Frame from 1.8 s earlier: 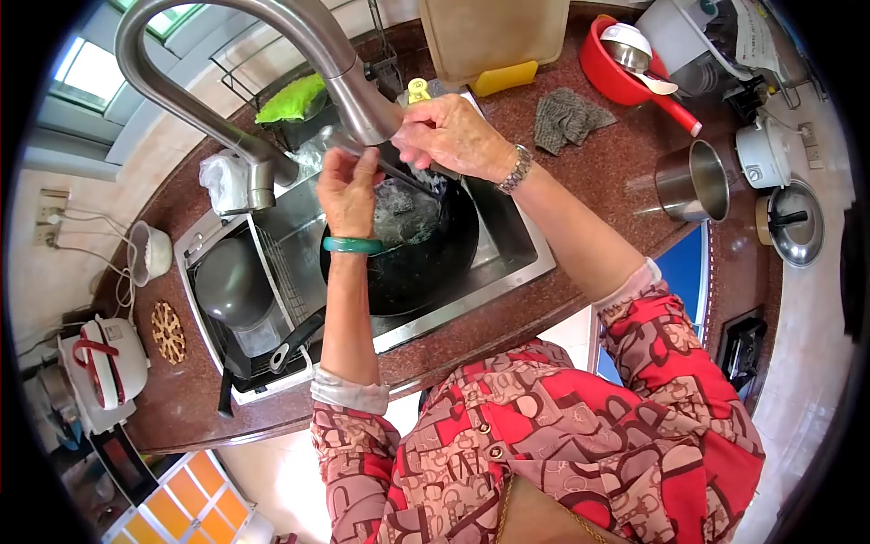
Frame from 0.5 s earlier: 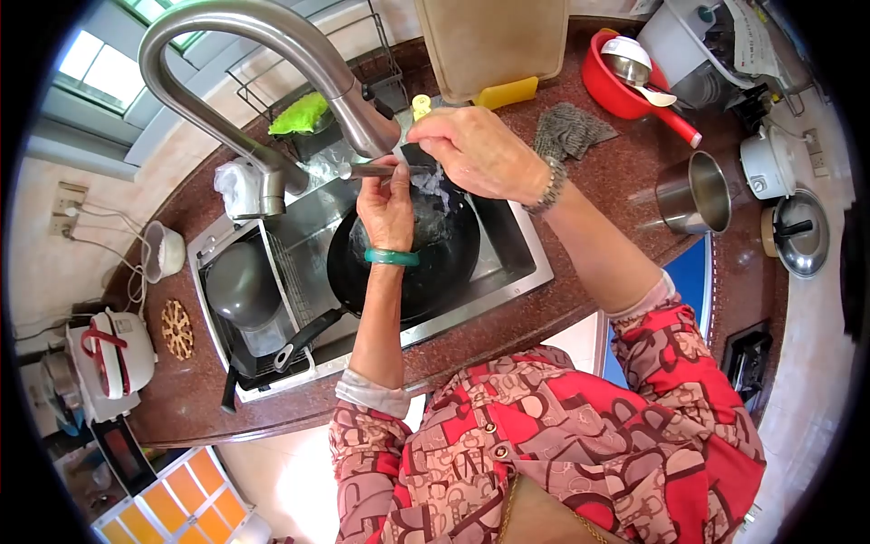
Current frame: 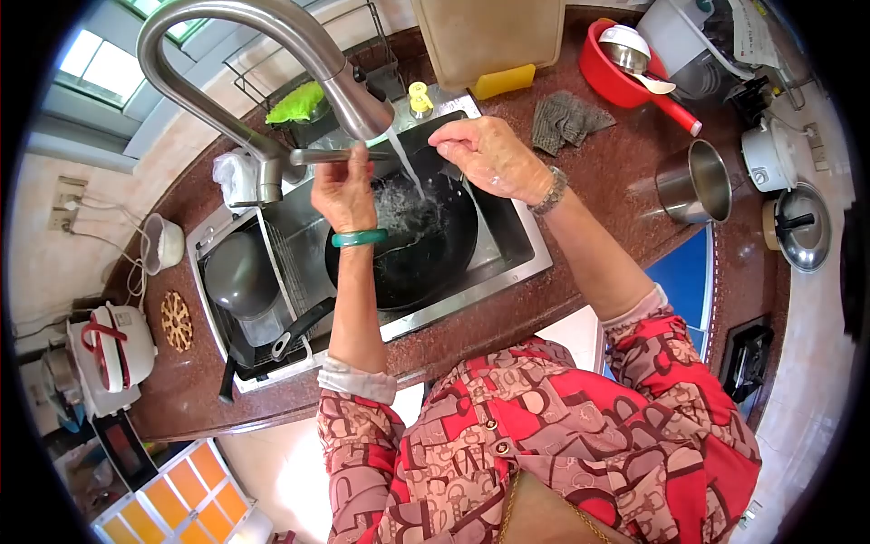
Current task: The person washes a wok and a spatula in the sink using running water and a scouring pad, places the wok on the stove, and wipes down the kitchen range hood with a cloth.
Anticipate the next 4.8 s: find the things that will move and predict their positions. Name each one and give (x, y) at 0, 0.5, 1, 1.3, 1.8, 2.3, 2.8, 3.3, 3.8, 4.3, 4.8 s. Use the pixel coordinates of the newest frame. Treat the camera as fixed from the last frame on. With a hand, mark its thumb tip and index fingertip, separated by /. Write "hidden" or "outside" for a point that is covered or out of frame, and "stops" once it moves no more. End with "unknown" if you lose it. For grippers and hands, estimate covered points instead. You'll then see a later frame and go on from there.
spatula with long steel handle: (375, 155) (309, 222) (172, 414) (162, 438) (181, 404) (214, 389) (245, 366) stops
steel wool scouring pad: hidden hidden hidden hidden hidden hidden hidden hidden (429, 279) (409, 273) (394, 290)
steel faucet lever: (249, 204) (249, 204) (249, 204) (249, 204) (249, 204) (249, 204) (249, 204) (257, 201) (269, 188) stops
left hand: (358, 146)/(352, 150) (280, 228)/(275, 220) (149, 451)/(148, 443) (156, 456)/(159, 458) (182, 407)/(188, 413) (206, 377)/(209, 380) (249, 388)/(262, 376) (235, 204)/(239, 195) (273, 241)/(261, 231) (316, 318)/(305, 305) (322, 318)/(310, 306)
right hand: (443, 147)/(438, 143) (450, 184)/(447, 180) (394, 258)/(395, 250) (382, 279)/(384, 271) (384, 286)/(387, 279) (402, 268)/(408, 266) (420, 245)/(415, 229) (406, 238)/(405, 235) (431, 270)/(430, 265) (416, 268)/(417, 265) (397, 282)/(399, 279)

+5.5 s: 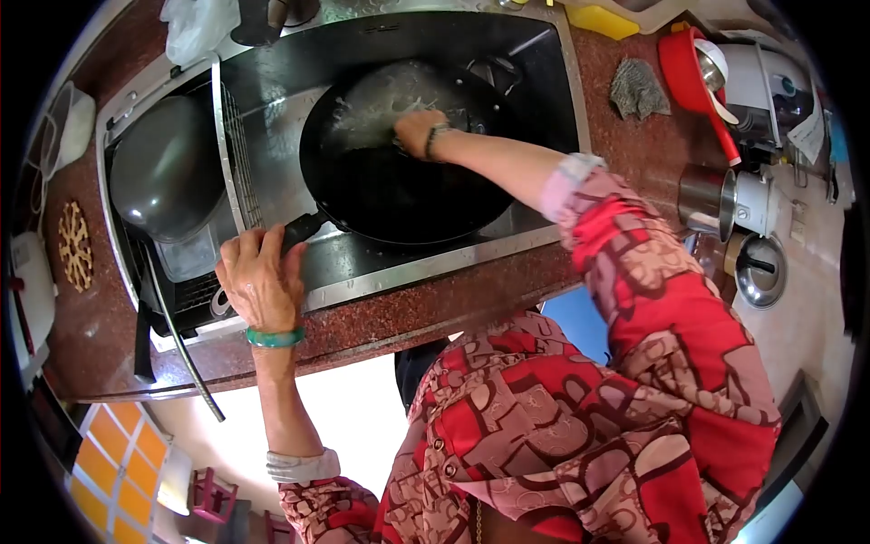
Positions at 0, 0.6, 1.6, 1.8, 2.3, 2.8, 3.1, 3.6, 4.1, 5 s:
steel wool scouring pad: (400, 141) (394, 171) (393, 152) (394, 223) (400, 141) (442, 175) (428, 110) (353, 198) (426, 120) (431, 118)
right hand: (406, 140)/(406, 137) (411, 183)/(411, 178) (404, 161)/(406, 153) (404, 224)/(411, 225) (417, 153)/(415, 147) (460, 179)/(457, 173) (439, 128)/(437, 122) (397, 212)/(359, 199) (444, 132)/(436, 115) (441, 132)/(443, 128)

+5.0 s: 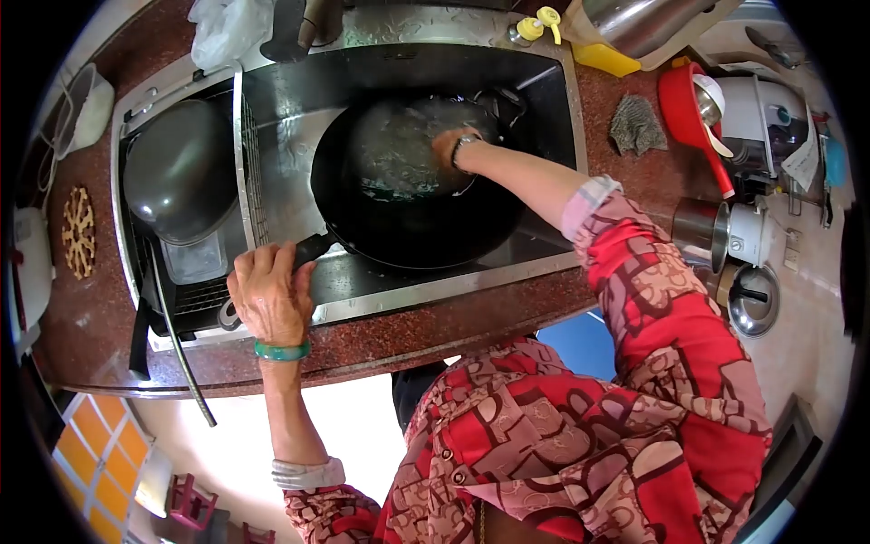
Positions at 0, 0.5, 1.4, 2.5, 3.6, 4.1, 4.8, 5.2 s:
steel wool scouring pad: (438, 147) (363, 186) (414, 147) (413, 220) (377, 238) (380, 187) (384, 237) (408, 118)
right hand: (447, 161)/(449, 158) (388, 203)/(385, 197) (421, 149)/(419, 149) (437, 225)/(437, 219) (391, 242)/(392, 246) (411, 205)/(413, 202) (409, 245)/(408, 243) (416, 152)/(411, 149)

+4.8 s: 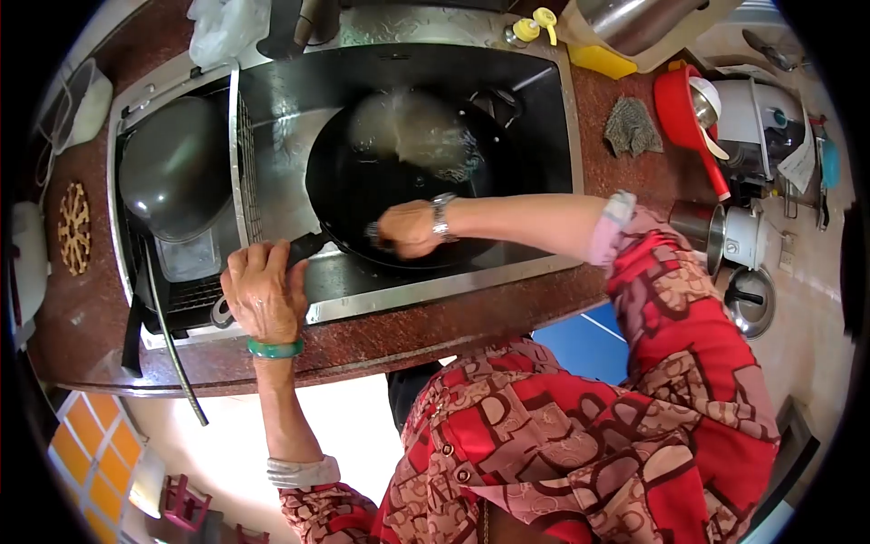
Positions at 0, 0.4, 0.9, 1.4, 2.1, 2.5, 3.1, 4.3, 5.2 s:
black wok with long handle: (411, 177) (416, 173) (429, 175) (418, 175) (440, 187) (458, 219) (514, 273) (489, 225) (463, 167)
steel wool scouring pad: (378, 237) (404, 118) (497, 165) (475, 125) (503, 111) (522, 108) (568, 100) (569, 135) (513, 152)
left hand: (298, 265)/(284, 242) (304, 262)/(287, 242) (304, 260)/(300, 249) (300, 243)/(304, 241) (308, 277)/(303, 268) (329, 342)/(307, 339) (381, 416)/(360, 390) (363, 346)/(329, 326) (337, 283)/(309, 282)
right hand: (403, 245)/(402, 243) (411, 153)/(406, 150) (508, 166)/(506, 159) (479, 127)/(490, 129) (511, 108)/(523, 111) (528, 98)/(542, 99) (568, 77)/(590, 76) (575, 127)/(582, 130) (514, 159)/(529, 139)

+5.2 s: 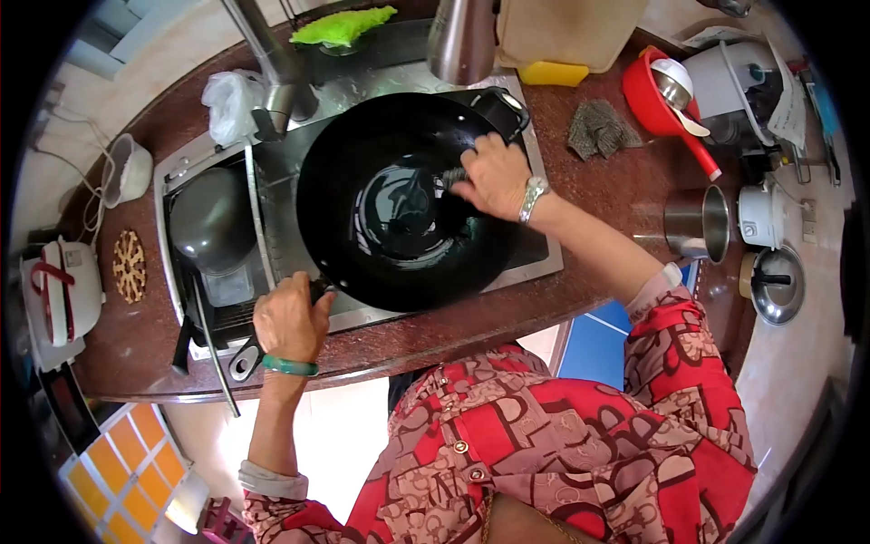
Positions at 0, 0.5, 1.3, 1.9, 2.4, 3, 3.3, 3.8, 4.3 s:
black wok with long handle: (411, 201) (416, 196) (415, 201) (412, 207) (412, 207) (413, 208) (418, 204) (419, 205) (419, 234)
steel wool scouring pad: (454, 181) (445, 174) hidden hidden hidden hidden (445, 237) (506, 150) (510, 144)
left hand: (326, 296)/(305, 294) (331, 298)/(311, 297) (327, 293)/(310, 284) (316, 307)/(301, 290) (315, 304)/(300, 287) (313, 319)/(300, 290) (261, 322)/(285, 303) (257, 315)/(283, 311) (227, 299)/(245, 314)
right hand: (462, 186)/(471, 167) (252, 122)/(258, 119) (449, 197)/(441, 195) (429, 217)/(426, 215) (396, 205)/(399, 200) (449, 229)/(448, 222) (457, 240)/(454, 234) (507, 146)/(510, 132) (505, 128)/(506, 129)

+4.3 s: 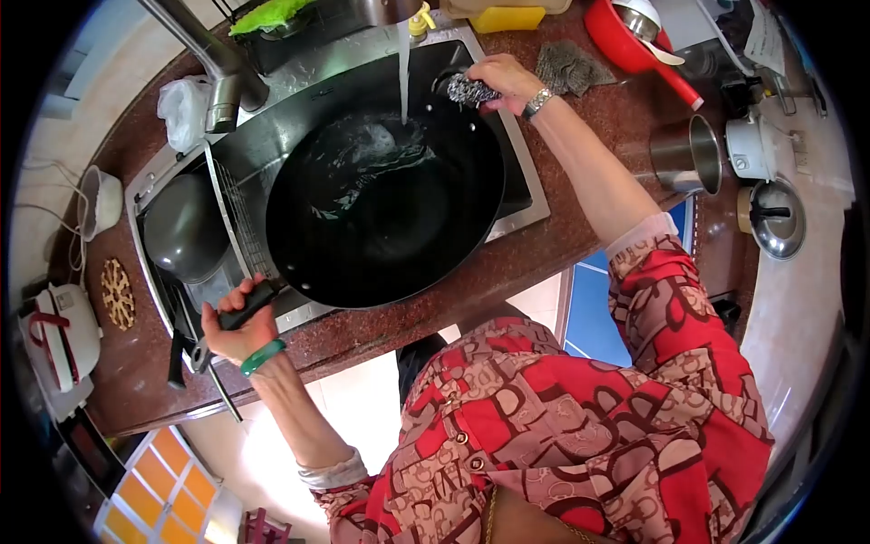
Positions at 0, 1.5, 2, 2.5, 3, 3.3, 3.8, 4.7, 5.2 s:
black wok with long handle: (385, 197) (325, 181) (290, 192) (283, 193) (308, 187) (319, 184) (324, 183) (318, 176) (311, 179)
steel wool scouring pad: (469, 90) (345, 146) (343, 223) (368, 215) (380, 211) (391, 159) (368, 171) (345, 237) (380, 237)
left hand: (203, 302)/(223, 313) (257, 255)/(269, 262) (255, 254)/(266, 263) (259, 254)/(267, 262) (261, 249)/(271, 257) (264, 247)/(275, 254) (263, 246)/(274, 253) (258, 250)/(271, 261) (254, 253)/(266, 262)
right hand: (462, 76)/(463, 77) (366, 166)/(351, 155) (361, 229)/(365, 221) (381, 214)/(384, 209) (402, 212)/(407, 214) (406, 169)/(412, 167) (400, 170)/(402, 168) (367, 231)/(371, 231) (396, 233)/(396, 231)

